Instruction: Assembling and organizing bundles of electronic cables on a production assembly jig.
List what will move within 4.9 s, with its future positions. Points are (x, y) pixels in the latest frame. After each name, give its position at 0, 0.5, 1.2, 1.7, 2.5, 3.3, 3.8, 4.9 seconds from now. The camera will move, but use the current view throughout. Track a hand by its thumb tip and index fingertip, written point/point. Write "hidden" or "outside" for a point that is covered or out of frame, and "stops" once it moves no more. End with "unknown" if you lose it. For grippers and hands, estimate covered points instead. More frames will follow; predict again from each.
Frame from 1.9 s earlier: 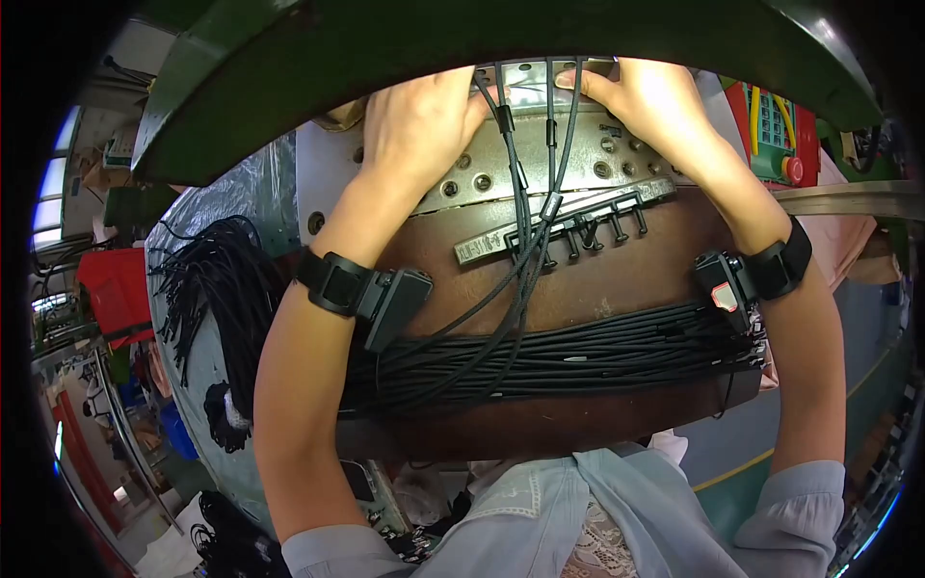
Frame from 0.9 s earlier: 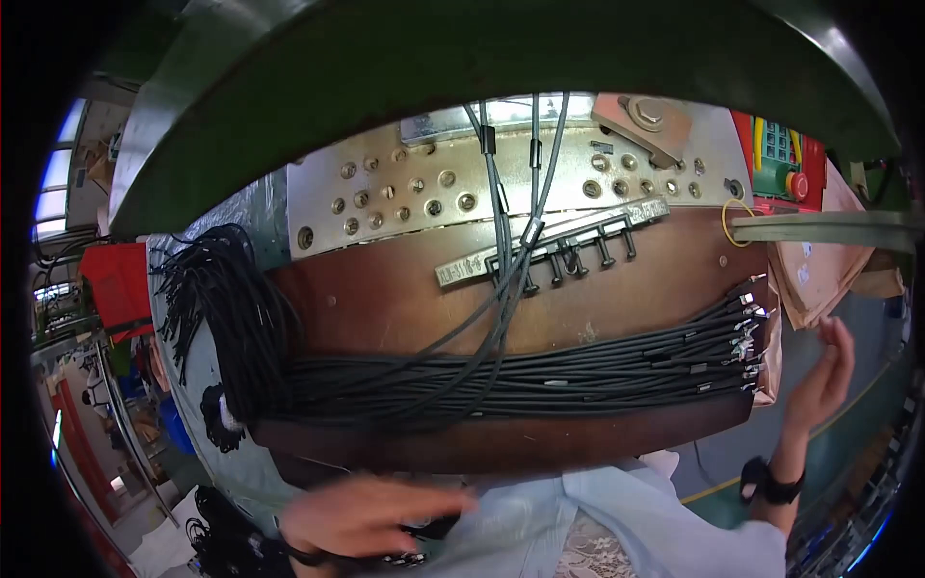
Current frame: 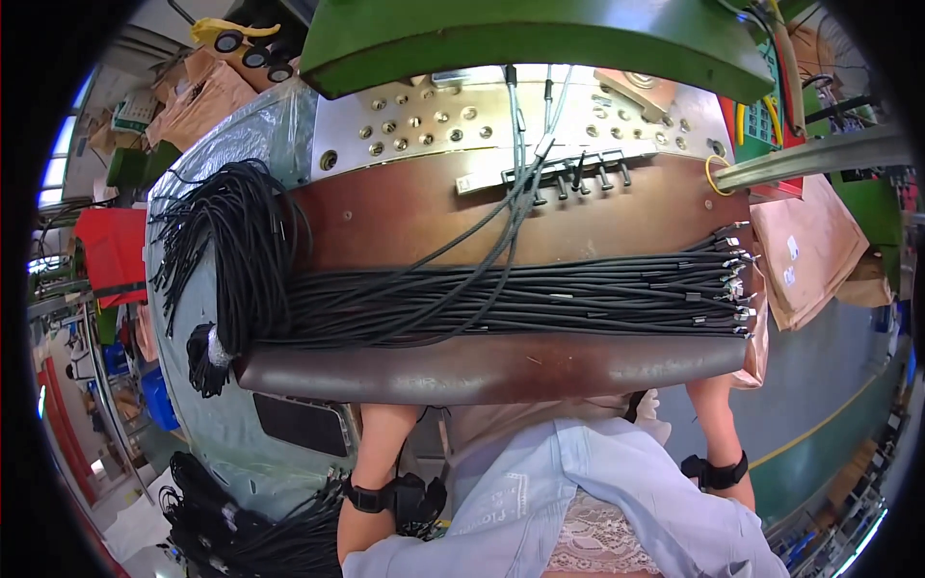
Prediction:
metal jig bar with slots: (556, 171) (540, 170) (600, 178) (600, 178) (600, 178) (600, 178) (577, 233) (577, 236)
bunch of four black cables: hidden hidden (355, 273) (543, 275) (653, 270) (548, 323) (562, 329) (562, 345)
left hand: (421, 381)/(416, 363) (605, 371)/(617, 270) (374, 279)/(373, 260) (603, 276)/(590, 249) (673, 290)/(673, 265) (553, 336)/(573, 330) (558, 336)/(585, 340) (562, 335)/(594, 350)
right hand: (687, 353)/(692, 338) (610, 199)/(605, 161) (776, 341)/(786, 323) (656, 363)/(656, 323) (675, 342)/(674, 319) (611, 243)/(602, 223) (608, 228)/(603, 214) (597, 248)/(597, 234)

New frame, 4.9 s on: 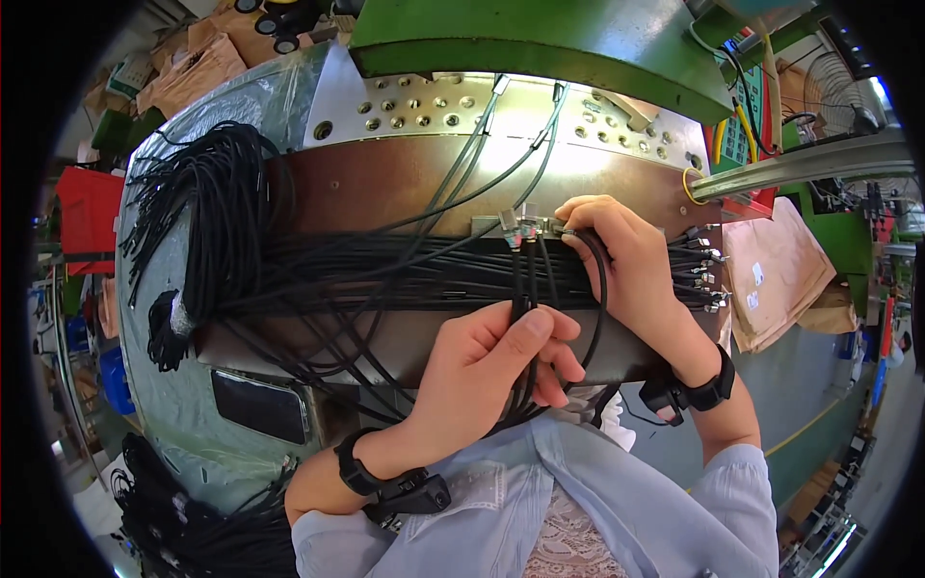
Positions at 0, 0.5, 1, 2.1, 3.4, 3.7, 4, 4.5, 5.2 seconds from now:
metal jig bar with slots: hidden hidden hidden (531, 25) (537, 147) (547, 156) stops
bunch of four black cables: (462, 191) (462, 191) (462, 191) (515, 156) (81, 261) hidden hidden hidden hidden
bunch of four black cables: (529, 340) (546, 342) (552, 345) (554, 367) (554, 367) (554, 367) (509, 151) (502, 172) (451, 171)
left hand: (540, 313)/(569, 333) (579, 294)/(590, 326) (601, 284)/(614, 339) (535, 58)/(571, 91) (67, 265)/(78, 263) (315, 220)/(363, 220) (535, 44)/(554, 72) (479, 47)/(482, 38) (477, 61)/(488, 22)
right hand: (572, 239)/(574, 224) (616, 234)/(617, 223) (631, 239)/(627, 230) (626, 24)/(615, 49) (586, 182)/(577, 151) (599, 234)/(585, 206) (592, 37)/(582, 45) (564, 54)/(542, 28) (581, 69)/(591, 43)

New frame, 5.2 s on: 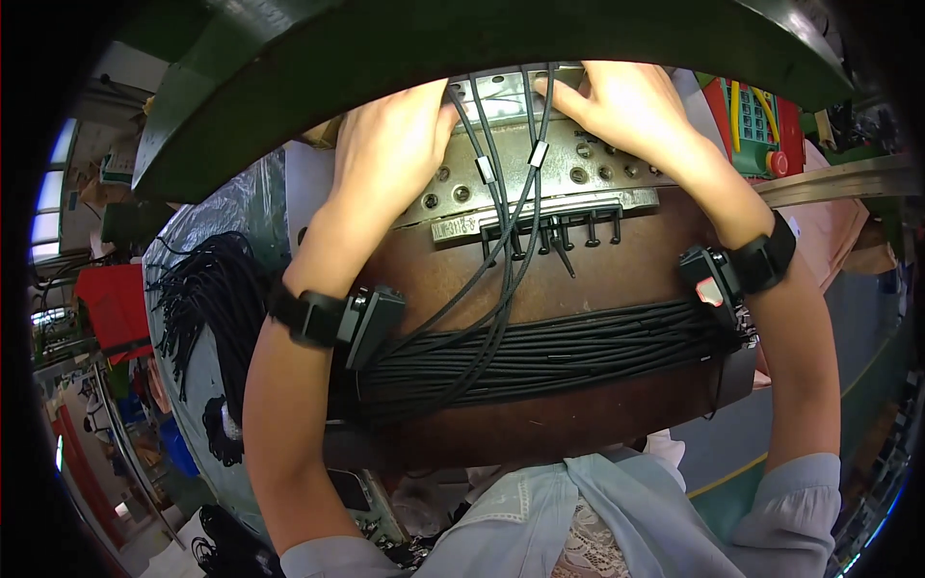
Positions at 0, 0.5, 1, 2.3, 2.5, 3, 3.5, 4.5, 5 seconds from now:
metal jig bar with slots: (546, 215) (546, 215) (546, 215) (546, 215) (546, 215) (546, 215) (560, 307) (557, 311) (567, 293)
bunch of four black cables: hidden hidden hidden (346, 325) (331, 348) (617, 336) (564, 354) (574, 367) (571, 376)
left hand: (448, 117)/(446, 68) (436, 444)/(430, 422) (427, 423)/(425, 409) (364, 351)/(357, 328) (362, 371)/(352, 353) (704, 348)/(701, 359) (557, 360)/(600, 352) (543, 374)/(598, 384) (562, 384)/(621, 384)
right hand: (569, 88)/(573, 51) (706, 383)/(717, 360) (694, 366)/(698, 355) (771, 363)/(780, 345) (697, 383)/(696, 360) (701, 334)/(697, 307) (615, 301)/(602, 277) (580, 288)/(572, 284) (594, 292)/(594, 289)

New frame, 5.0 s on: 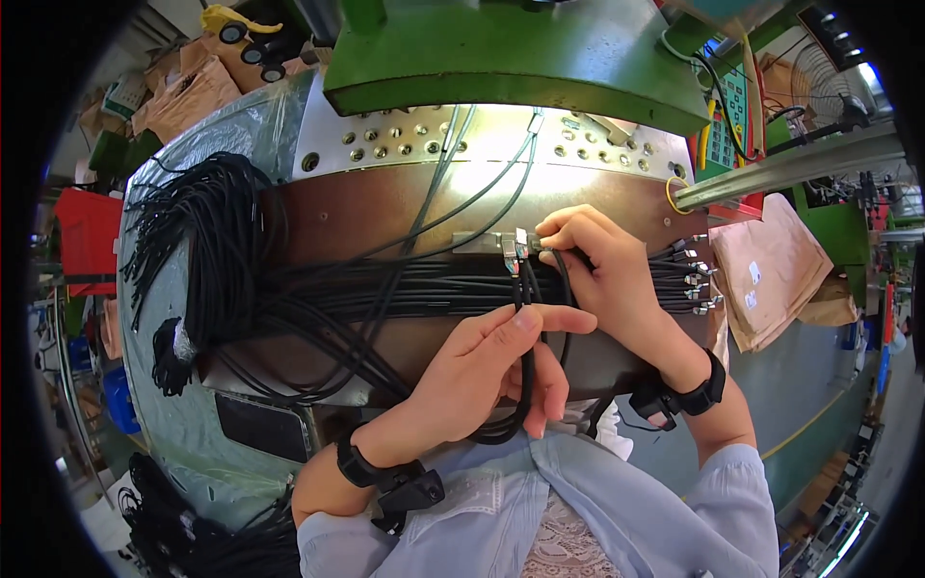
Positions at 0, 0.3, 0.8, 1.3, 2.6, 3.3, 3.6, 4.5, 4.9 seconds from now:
bunch of four black cables: (451, 202) (451, 202) (451, 202) (451, 202) (502, 176) (79, 339) hidden hidden hidden
bunch of four black cables: (526, 347) (517, 350) (522, 365) (543, 367) (549, 384) (549, 384) (549, 384) (501, 192) (499, 203)
left hand: (531, 306)/(583, 328) (532, 312)/(585, 334) (528, 274)/(572, 287) (600, 292)/(619, 338) (524, 94)/(548, 119) unknown
right hand: (560, 252)/(561, 245) (557, 252)/(555, 242) (597, 253)/(599, 242) (601, 259)/(595, 251) (632, 68)/(632, 84) (562, 163)/(552, 138) (582, 225)/(575, 196) (557, 75)/(550, 55) (552, 91)/(563, 71)

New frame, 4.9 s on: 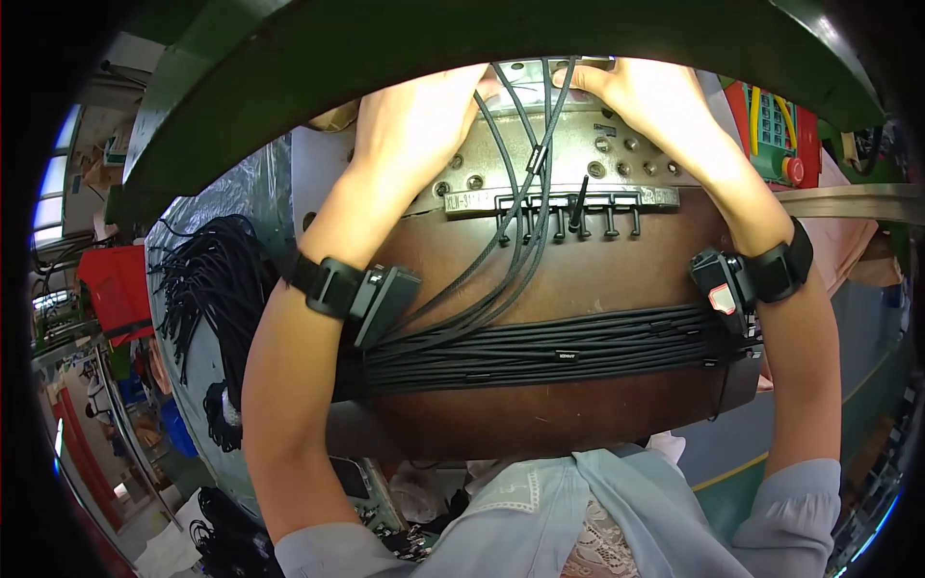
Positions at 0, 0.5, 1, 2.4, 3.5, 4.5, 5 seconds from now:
metal jig bar with slots: (561, 201) (561, 201) (561, 201) (588, 223) (565, 212) (573, 303) (598, 295)
bunch of four black cables: hidden hidden hidden hidden (603, 392) (553, 407) (481, 480)
left hand: (484, 86)/(486, 60) (481, 82)/(451, 30) (439, 445)/(433, 427) (433, 365)/(396, 302) (609, 393)/(641, 395) (552, 397)/(594, 407) (443, 455)/(533, 480)
right hand: (568, 82)/(576, 54) (573, 80)/(580, 49) (730, 369)/(743, 345) (634, 230)/(616, 197) (597, 210)/(591, 176) (587, 298)/(582, 294) (620, 289)/(620, 287)

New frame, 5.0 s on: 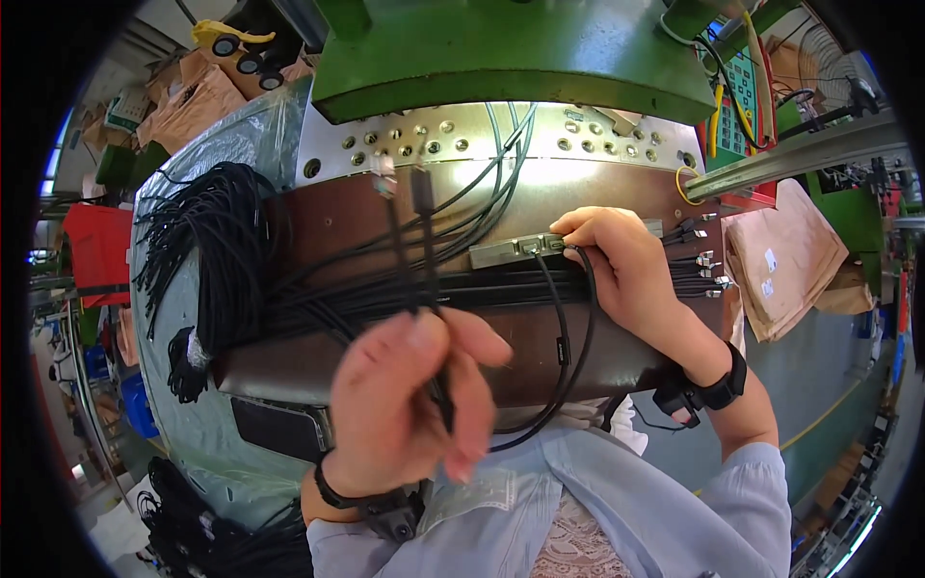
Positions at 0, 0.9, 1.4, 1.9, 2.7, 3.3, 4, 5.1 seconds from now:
metal jig bar with slots: hidden hidden hidden hidden hidden (503, 58) (506, 76) (540, 160)
bunch of four black cables: (470, 214) (470, 214) (470, 214) (470, 214) (470, 214) (498, 169) (495, 219) hidden
bunch of four black cables: (441, 361) (553, 350) (560, 347) (565, 356) (572, 375) (572, 375) (572, 375) (478, 149)
left hand: (407, 325)/(494, 356) (569, 277)/(611, 314) (571, 322)/(594, 337) (593, 297)/(601, 340) (560, 323)/(564, 342) (531, 87)/(555, 112) (526, 163)/(559, 204) (493, 37)/(515, 52)
right hand: (577, 245)/(577, 240) (620, 232)/(616, 225) (612, 246)/(610, 240) (608, 243)/(609, 233) (639, 242)/(637, 234) (629, 95)/(620, 86) (513, 87)/(528, 66) (541, 48)/(536, 47)

